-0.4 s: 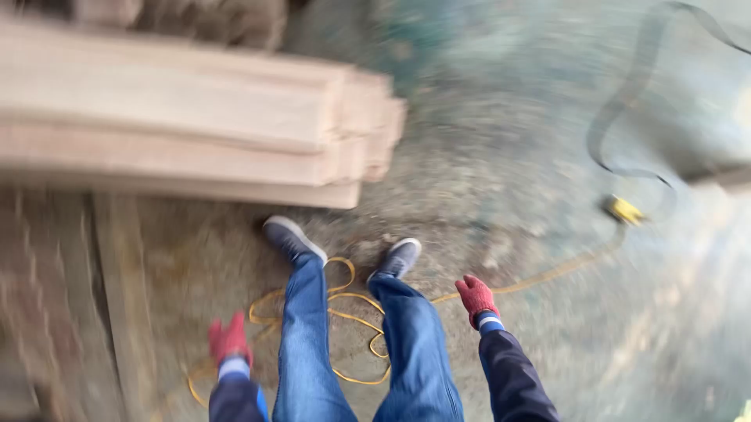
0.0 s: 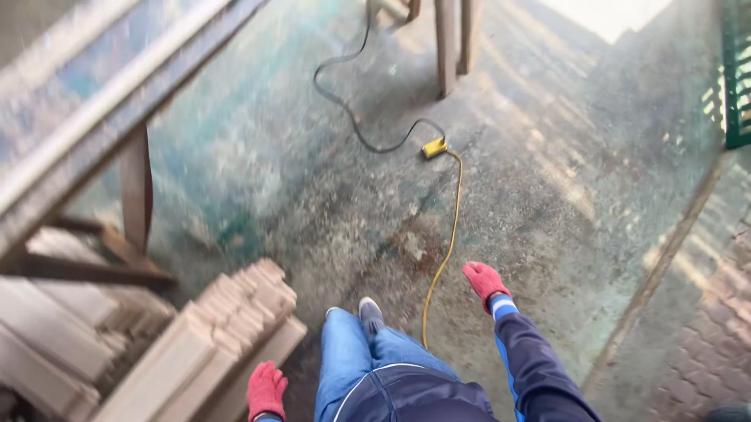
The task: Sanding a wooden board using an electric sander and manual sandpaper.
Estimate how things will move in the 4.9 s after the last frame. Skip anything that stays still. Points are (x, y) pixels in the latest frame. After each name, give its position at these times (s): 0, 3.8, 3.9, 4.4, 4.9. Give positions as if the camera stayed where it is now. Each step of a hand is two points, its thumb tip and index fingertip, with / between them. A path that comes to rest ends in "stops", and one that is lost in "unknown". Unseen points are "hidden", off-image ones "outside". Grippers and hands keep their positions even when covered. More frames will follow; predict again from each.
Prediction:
long wooden board: hidden (240, 6) (226, 17) (170, 50) (180, 56)
left hand: (267, 363)/(265, 358) (188, 6)/(195, 15) (180, 9)/(199, 29) (163, 22)/(126, 33) (166, 21)/(130, 26)
right hand: (464, 270)/(468, 265) outside outside outside outside

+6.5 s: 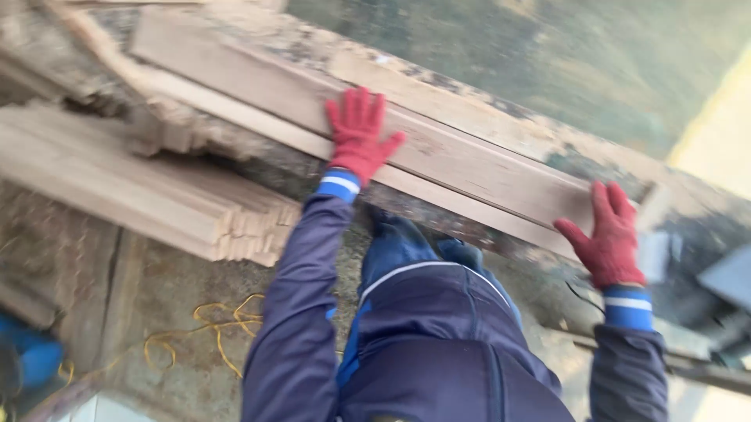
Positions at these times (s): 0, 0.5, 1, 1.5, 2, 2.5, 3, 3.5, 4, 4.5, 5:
long wooden board: (387, 135) (371, 130) (129, 63) stops
teal electric sander: (725, 293) outside outside outside (664, 231) (409, 116) (394, 96) (342, 80) (268, 41) (253, 35) (288, 48)
left hand: (402, 135)/(382, 92) (470, 168)/(447, 125) (431, 203)/(409, 179) (460, 190)/(448, 163) (381, 283)/(401, 249) (359, 155)/(382, 147) (336, 95)/(364, 104) (256, 57)/(293, 75) (151, 7)/(200, 31) outside/(174, 18) (188, 17)/(231, 37)
right hand: (562, 224)/(600, 184) outside outside outside (561, 285)/(575, 300) (322, 195)/(346, 163) (314, 144)/(327, 108) (232, 96)/(242, 68) (130, 47)/(140, 23) (122, 37)/(136, 16) (162, 58)/(178, 35)

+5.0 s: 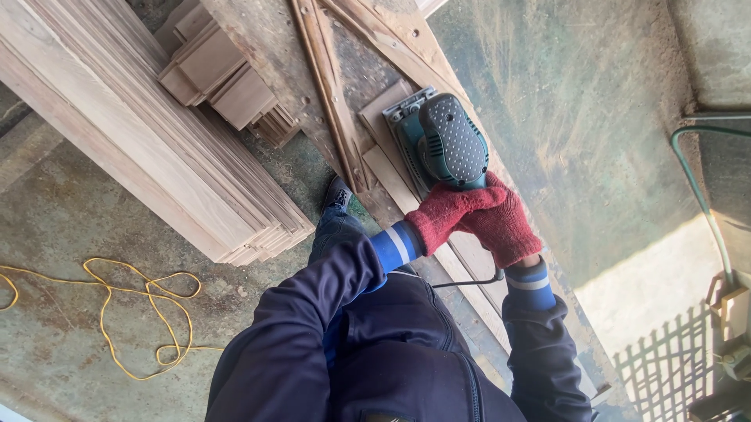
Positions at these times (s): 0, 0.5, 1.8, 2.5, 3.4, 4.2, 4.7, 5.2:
teal electric sander: (441, 141) (491, 231) (495, 263) (408, 126) (445, 161) (555, 329) (537, 328) (505, 250)
left hand: (501, 194)/(478, 183) (541, 283)/(516, 268) (537, 322)/(522, 305) (472, 182)/(453, 169) (488, 222)/(477, 204) (596, 392)/(569, 368) (579, 389)/(559, 371) (560, 302)/(534, 283)
right hand: (451, 204)/(466, 182) (500, 290)/(511, 266) (500, 318)/(514, 300) (420, 187)/(434, 163) (446, 222)/(462, 204) (554, 374)/(561, 360) (541, 376)/(551, 359) (512, 305)/(524, 284)

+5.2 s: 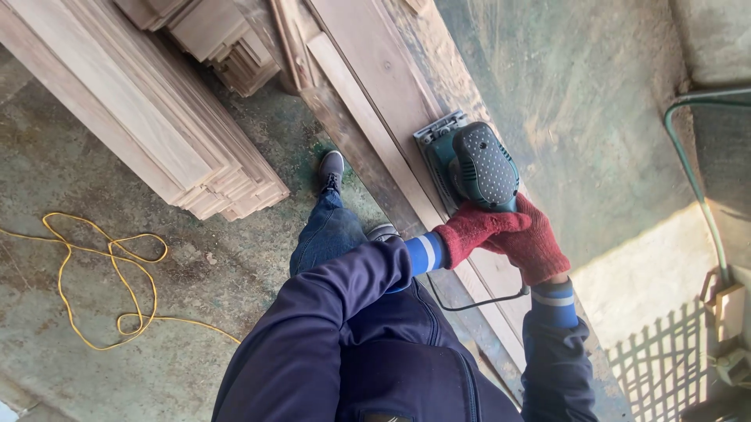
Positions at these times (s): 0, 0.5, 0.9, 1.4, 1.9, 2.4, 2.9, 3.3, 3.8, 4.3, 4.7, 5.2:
teal electric sander: (472, 166) (386, 41) outside outside (465, 164) (534, 297) (523, 286) (489, 195) (427, 71) (453, 129) (503, 219) (550, 318)
left hand: (529, 218)/(505, 212) (452, 89)/(438, 92) outside (433, 29)/(427, 36) (518, 220)/(496, 200) (576, 354)/(552, 329) (565, 341)/(546, 321) (539, 245)/(525, 231) (487, 122)/(476, 115) (505, 181)/(500, 171) (550, 272)/(528, 252) (588, 371)/(565, 349)
right hand: (477, 225)/(492, 205) (403, 103)/(420, 85) (345, 10)/outside (381, 53)/(401, 29) (475, 224)/(488, 206) (532, 347)/(545, 330) (526, 333)/(538, 318) (492, 251)/(504, 230) (449, 139)/(456, 115) (462, 185)/(474, 168) (508, 276)/(521, 258) (554, 365)/(562, 351)

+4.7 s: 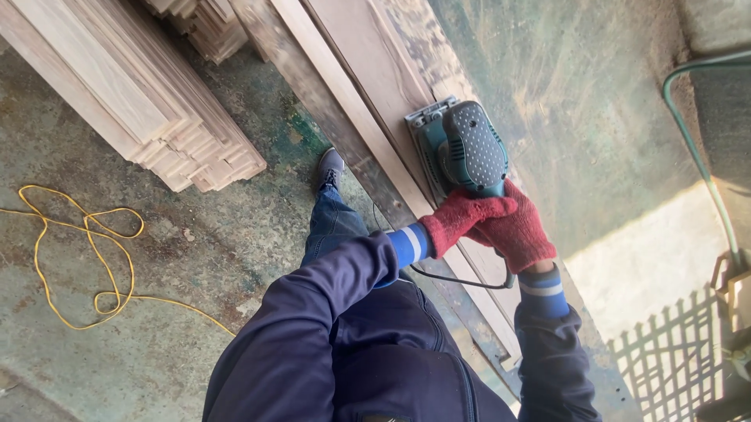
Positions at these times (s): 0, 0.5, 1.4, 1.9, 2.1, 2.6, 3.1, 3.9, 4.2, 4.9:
teal electric sander: (462, 148) (525, 270) (440, 165) (416, 88) (424, 111) (492, 237) (556, 321) (510, 246) (486, 234) (559, 334)
left hand: (514, 203)/(496, 192) (567, 327)/(545, 309) (492, 219)/(477, 207) (477, 138)/(454, 139) (480, 151)/(449, 152) (534, 283)/(512, 263) (600, 378)/(562, 359) (557, 288)/(520, 269) (536, 276)/(500, 255) (605, 401)/(563, 376)
right hand: (467, 208)/(483, 190) (526, 317)/(537, 304) (444, 224)/(462, 198) (468, 123)/(443, 110) (490, 172)/(481, 149) (510, 304)/(533, 294) (552, 374)/(561, 360) (540, 310)/(537, 299) (514, 300)/(515, 283) (549, 384)/(556, 374)

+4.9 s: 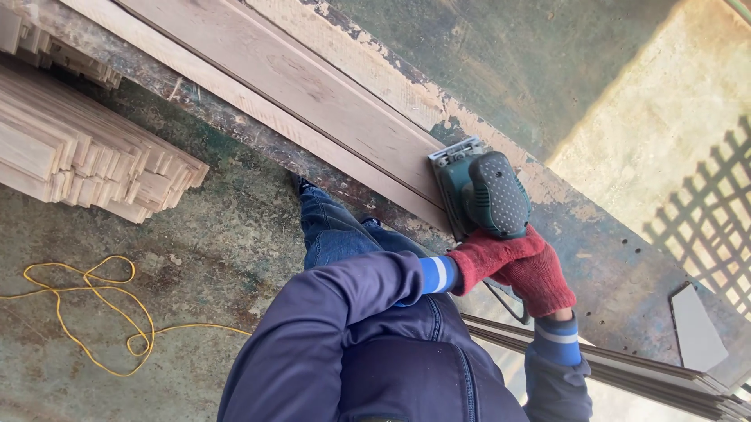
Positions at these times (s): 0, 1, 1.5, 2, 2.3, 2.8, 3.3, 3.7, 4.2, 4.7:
teal electric sander: (483, 192) (278, 58) outside (346, 99) (427, 150) (510, 190) (420, 161) (461, 164) (498, 188) (402, 135)
left hand: (544, 242)/(514, 240) (346, 80)/(346, 87) (230, 25)/(256, 37) (389, 138)/(388, 134) (485, 202)/(468, 187) (583, 247)/(541, 231) (463, 197)/(449, 190) (522, 199)/(485, 192) (575, 247)/(532, 231) (477, 177)/(446, 181)
right hand: (487, 252)/(500, 239) (309, 108)/(317, 87) (234, 66)/(247, 46) (377, 155)/(382, 142) (444, 220)/(461, 193) (511, 246)/(524, 227) (438, 211)/(441, 199) (467, 222)/(476, 221) (496, 247)/(511, 230) (411, 187)/(430, 175)

